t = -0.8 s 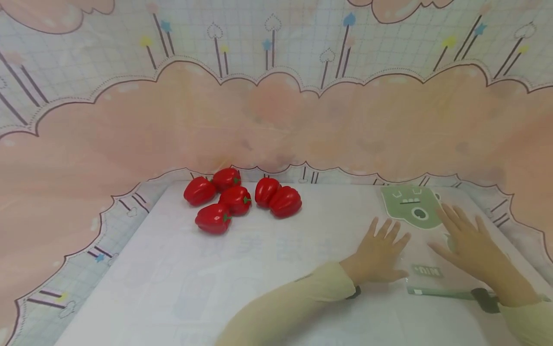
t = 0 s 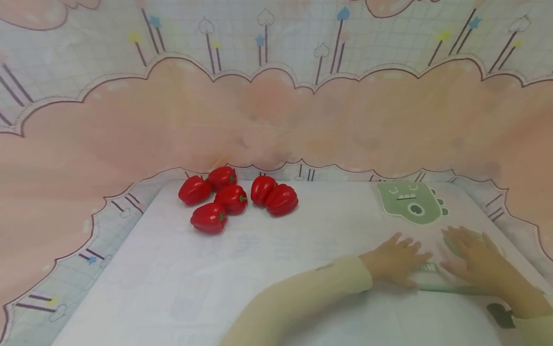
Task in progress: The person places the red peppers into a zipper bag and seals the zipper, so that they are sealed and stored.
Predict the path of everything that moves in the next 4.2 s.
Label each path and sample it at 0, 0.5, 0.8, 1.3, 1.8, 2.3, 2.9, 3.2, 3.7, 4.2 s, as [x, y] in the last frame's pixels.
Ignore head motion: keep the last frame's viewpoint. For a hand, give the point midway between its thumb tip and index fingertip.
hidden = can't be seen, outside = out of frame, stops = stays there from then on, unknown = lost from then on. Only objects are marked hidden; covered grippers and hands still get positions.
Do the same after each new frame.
clear zipper bag with green dinosaur print: [444, 234] [445, 232] [443, 232] [442, 232] [440, 233] [438, 233] [430, 234] [427, 234] [420, 234] [415, 235]
left hand: [419, 270] [417, 278] [412, 276] [407, 275] [412, 275] [404, 270] [376, 249] [383, 249] [378, 236] [375, 231]
right hand: [435, 242] [433, 256] [431, 265] [429, 272] [426, 271] [430, 270] [433, 263] [422, 257] [420, 259] [400, 257]

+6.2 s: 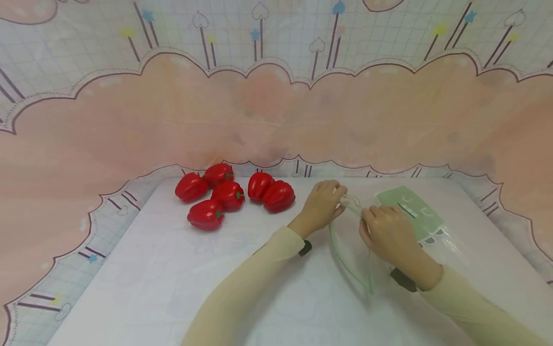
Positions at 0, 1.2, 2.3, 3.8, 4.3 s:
left hand: [340, 198] [346, 190] [283, 186] [269, 196] [269, 197]
right hand: [362, 220] [376, 217] [367, 212] stops

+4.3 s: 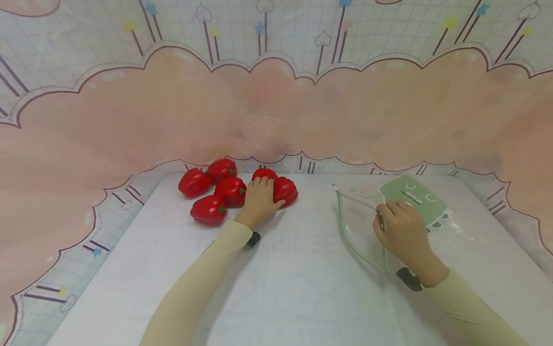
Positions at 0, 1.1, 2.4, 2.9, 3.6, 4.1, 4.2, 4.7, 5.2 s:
red bell pepper: [283, 192] [285, 192] [291, 194] [298, 193] [323, 209] [342, 220] [345, 221] [352, 221] [352, 223]
left hand: [271, 194] [274, 193] [279, 196] [285, 195] [310, 211] [330, 219] [333, 219] [339, 219] [340, 221]

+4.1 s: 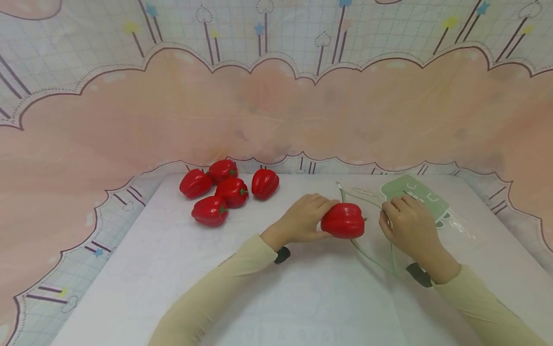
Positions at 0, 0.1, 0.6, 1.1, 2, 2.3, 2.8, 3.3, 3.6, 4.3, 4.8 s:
red bell pepper: [343, 220] [346, 221] [353, 221] [353, 224] [360, 227] [362, 228] [366, 227] stops
left hand: [331, 220] [334, 219] [340, 219] [341, 221] [343, 222] [343, 221] [345, 219] [334, 215] [322, 210] [287, 201] [265, 187]

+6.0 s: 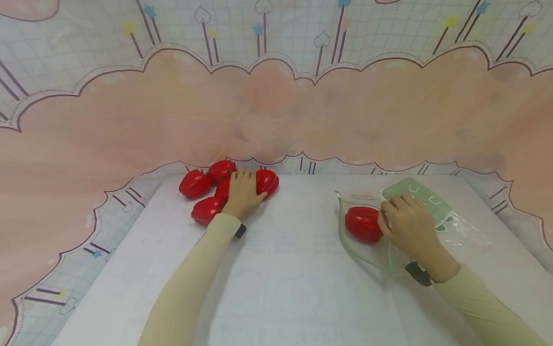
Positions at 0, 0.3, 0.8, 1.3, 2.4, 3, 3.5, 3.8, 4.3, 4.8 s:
red bell pepper: [266, 184] [267, 183] [270, 182] [274, 182] [278, 183] [282, 183] [287, 186] [292, 189] [302, 195] [321, 210]
left hand: [254, 186] [255, 186] [259, 185] [264, 185] [266, 185] [269, 185] [275, 187] [280, 190] [290, 196] [307, 208]

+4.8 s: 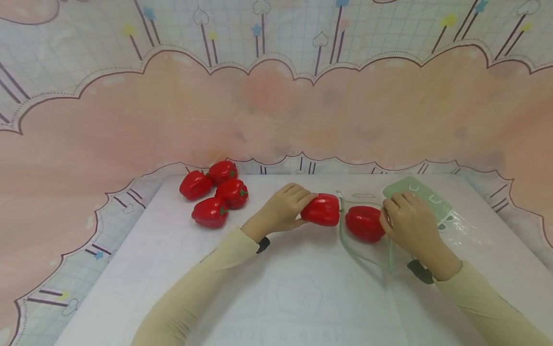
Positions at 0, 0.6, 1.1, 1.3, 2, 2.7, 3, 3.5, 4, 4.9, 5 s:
red bell pepper: [321, 210] [334, 219] [333, 220] [334, 220] [348, 224] [356, 228] [358, 224] [354, 220] stops
left hand: [307, 208] [321, 215] [321, 216] [322, 216] [336, 219] [342, 220] [341, 213] [336, 209] [330, 211] [326, 211] [324, 209]
right hand: [380, 208] [380, 208] [378, 209] [376, 209] [375, 210] [375, 210] [373, 211] [367, 210] [361, 209] stops

